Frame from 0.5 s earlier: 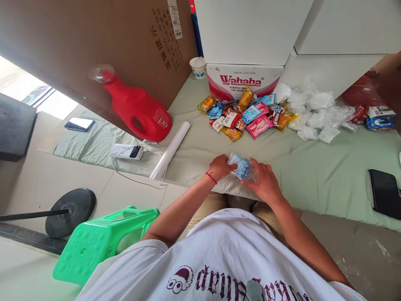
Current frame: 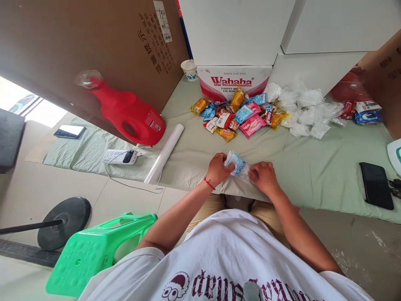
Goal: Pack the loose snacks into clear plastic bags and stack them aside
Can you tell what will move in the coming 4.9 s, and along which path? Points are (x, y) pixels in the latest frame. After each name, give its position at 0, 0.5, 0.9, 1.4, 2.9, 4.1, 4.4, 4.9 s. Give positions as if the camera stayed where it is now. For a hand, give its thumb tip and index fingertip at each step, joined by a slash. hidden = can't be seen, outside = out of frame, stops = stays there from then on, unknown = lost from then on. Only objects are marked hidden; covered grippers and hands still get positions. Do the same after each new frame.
blue and white snack packets in clear wrap: (236, 164) (239, 164) (239, 164) (233, 157) (254, 162) (353, 123) (373, 115) (373, 115)
left hand: (233, 165)/(229, 161) (234, 168)/(231, 163) (232, 165)/(227, 157) (228, 158)/(223, 152) (248, 167)/(243, 161) (214, 164)/(215, 159) stops
right hand: (250, 172)/(251, 171) (258, 167)/(258, 167) (248, 171)/(249, 156) (249, 178)/(250, 154) (254, 168)/(252, 163) unknown

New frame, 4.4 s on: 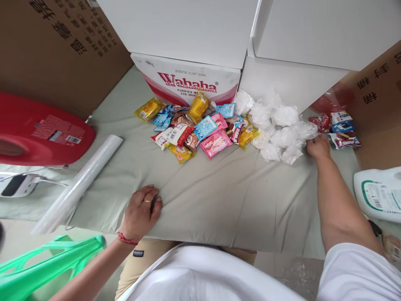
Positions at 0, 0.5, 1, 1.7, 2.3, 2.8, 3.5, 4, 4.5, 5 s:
clear plastic sheet: (291, 155) (291, 155) (265, 176) (197, 209) (227, 216) (211, 215) (210, 211) (211, 211) (210, 218) (200, 225)
left hand: (159, 199)/(160, 192) (158, 199)/(162, 194) (150, 204)/(154, 201) (166, 217)/(170, 213) (179, 230)/(178, 217) (195, 213)/(193, 208) (213, 234)/(206, 223) (164, 204)/(165, 202) (171, 220)/(183, 212) (186, 233)/(183, 230)
right hand: (314, 139)/(311, 136) (288, 156)/(286, 152) (260, 179)/(261, 179) (213, 219)/(219, 214) (226, 216)/(226, 213) (228, 217)/(230, 213) (225, 219)/(226, 215) (259, 223)/(259, 219) (192, 225)/(190, 217) (195, 227)/(198, 222)

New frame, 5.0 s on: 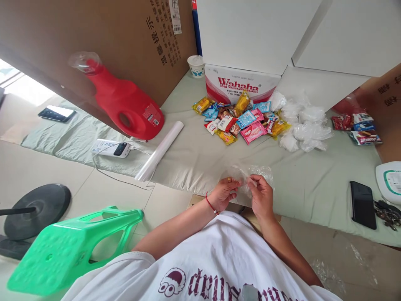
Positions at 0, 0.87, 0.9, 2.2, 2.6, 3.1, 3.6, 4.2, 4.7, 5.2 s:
clear plastic sheet: (251, 181) (244, 168) (244, 169) (248, 176) (247, 176) (239, 176) stops
pink snack packet: (253, 132) (253, 132) (253, 132) (253, 132) (253, 132) (253, 133) (256, 159) (248, 167) (248, 171) (248, 171)
pink snack packet: (258, 115) (258, 115) (258, 115) (258, 115) (258, 115) (258, 115) (258, 115) (258, 115) (258, 115) (253, 140)
left hand: (245, 181)/(238, 185) (209, 144)/(209, 135) (213, 147)/(215, 137) (237, 175)/(237, 173) (233, 168)/(235, 157) (227, 166)/(229, 155) (227, 175)/(228, 155) (225, 178)/(227, 153) unknown
right hand: (249, 179)/(248, 180) (270, 158)/(272, 162) (270, 158)/(272, 162) (275, 159)/(275, 161) (275, 178)/(278, 171) (255, 129)/(257, 131) (260, 163)/(257, 155) (251, 174)/(247, 159) (252, 143)/(252, 143) unknown

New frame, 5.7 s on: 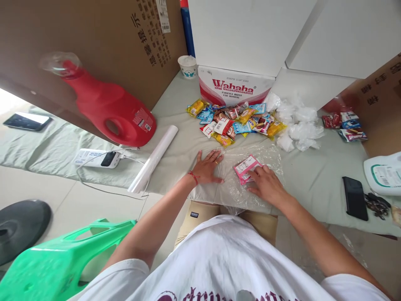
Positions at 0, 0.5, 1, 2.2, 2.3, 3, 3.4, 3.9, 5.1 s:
clear plastic sheet: (238, 179) (238, 179) (238, 179) (258, 172) (260, 170) (250, 169) (255, 167) (256, 166) (257, 170)
pink snack packet: (246, 178) (248, 180) (251, 179) (254, 175) (254, 175) (254, 175) (252, 175) (250, 169) (247, 173)
left hand: (224, 181)/(224, 156) (224, 181)/(224, 156) (222, 180)/(221, 154) (240, 191)/(250, 188) (232, 185)/(236, 184) (224, 175)/(223, 176) (222, 175)/(222, 176) (239, 159)/(234, 161) (226, 157)/(222, 162)
right hand: (248, 185)/(246, 172) (248, 184)/(244, 164) (251, 186)/(250, 161) (281, 194)/(273, 192) (282, 190)/(273, 188) (268, 162)/(266, 160) (262, 178)/(254, 176) (243, 180)/(240, 172) (246, 180)/(241, 172)

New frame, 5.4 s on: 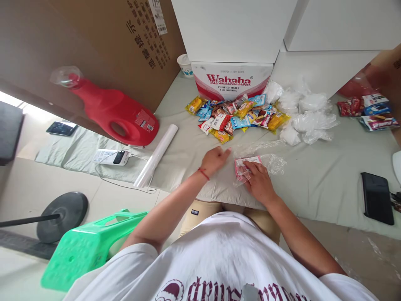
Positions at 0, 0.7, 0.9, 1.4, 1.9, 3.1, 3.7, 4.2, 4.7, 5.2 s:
clear plastic sheet: (256, 166) (254, 166) (255, 166) (257, 167) (268, 163) (256, 168) (242, 168) (243, 171) (255, 167) (248, 163)
pink snack packet: (244, 169) (245, 168) (245, 168) (246, 171) hidden (252, 172) (248, 173) (245, 174) (256, 170) (249, 165)
pink snack packet: (247, 164) (248, 164) (248, 163) (249, 164) (255, 161) (251, 166) (246, 165) (246, 168) (254, 165) (246, 162)
left hand: (229, 151)/(223, 159) (208, 155)/(203, 161) (228, 139)/(224, 134) (234, 155)/(236, 156) unknown
right hand: (244, 177)/(239, 168) (243, 175)/(239, 166) (242, 175)/(239, 167) (243, 176)/(239, 166) (242, 177)/(238, 170) (278, 156)/(280, 156) (249, 170)/(244, 167) (244, 182)/(242, 170) (251, 193)/(244, 184) (258, 170)/(255, 165)

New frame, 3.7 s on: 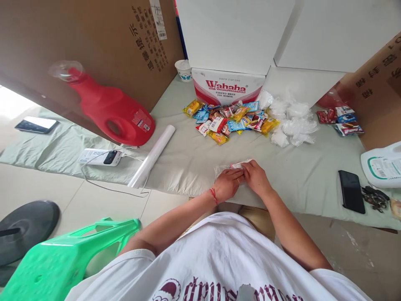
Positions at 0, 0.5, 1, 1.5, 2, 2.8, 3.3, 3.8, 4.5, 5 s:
clear plastic sheet: (238, 166) (240, 169) (251, 165) (244, 162) (260, 167) (351, 133) (349, 132) stops
pink snack packet: (245, 171) (241, 172) (252, 168) (245, 164) (260, 167) (351, 133) (349, 132) stops
pink snack packet: (241, 165) (242, 167) (251, 164) (244, 160) hidden hidden hidden hidden hidden hidden
folded clear plastic sheet: (279, 139) (279, 139) (279, 139) (279, 139) (279, 139) (279, 139) (279, 139) (280, 137) (245, 172) (234, 169)
left hand: (238, 181)/(244, 176) (225, 174)/(225, 174) (250, 172)/(250, 169) (249, 178)/(244, 164) (263, 165)/(257, 161) (208, 175)/(208, 171) (208, 177)/(210, 172) (208, 178)/(210, 175) (242, 169)/(238, 174) (234, 175)/(233, 176)
right hand: (246, 168)/(240, 165) (241, 180)/(239, 169) (248, 189)/(241, 181) (254, 168)/(250, 163) (267, 172)/(258, 165) (360, 123)/(355, 124) unknown

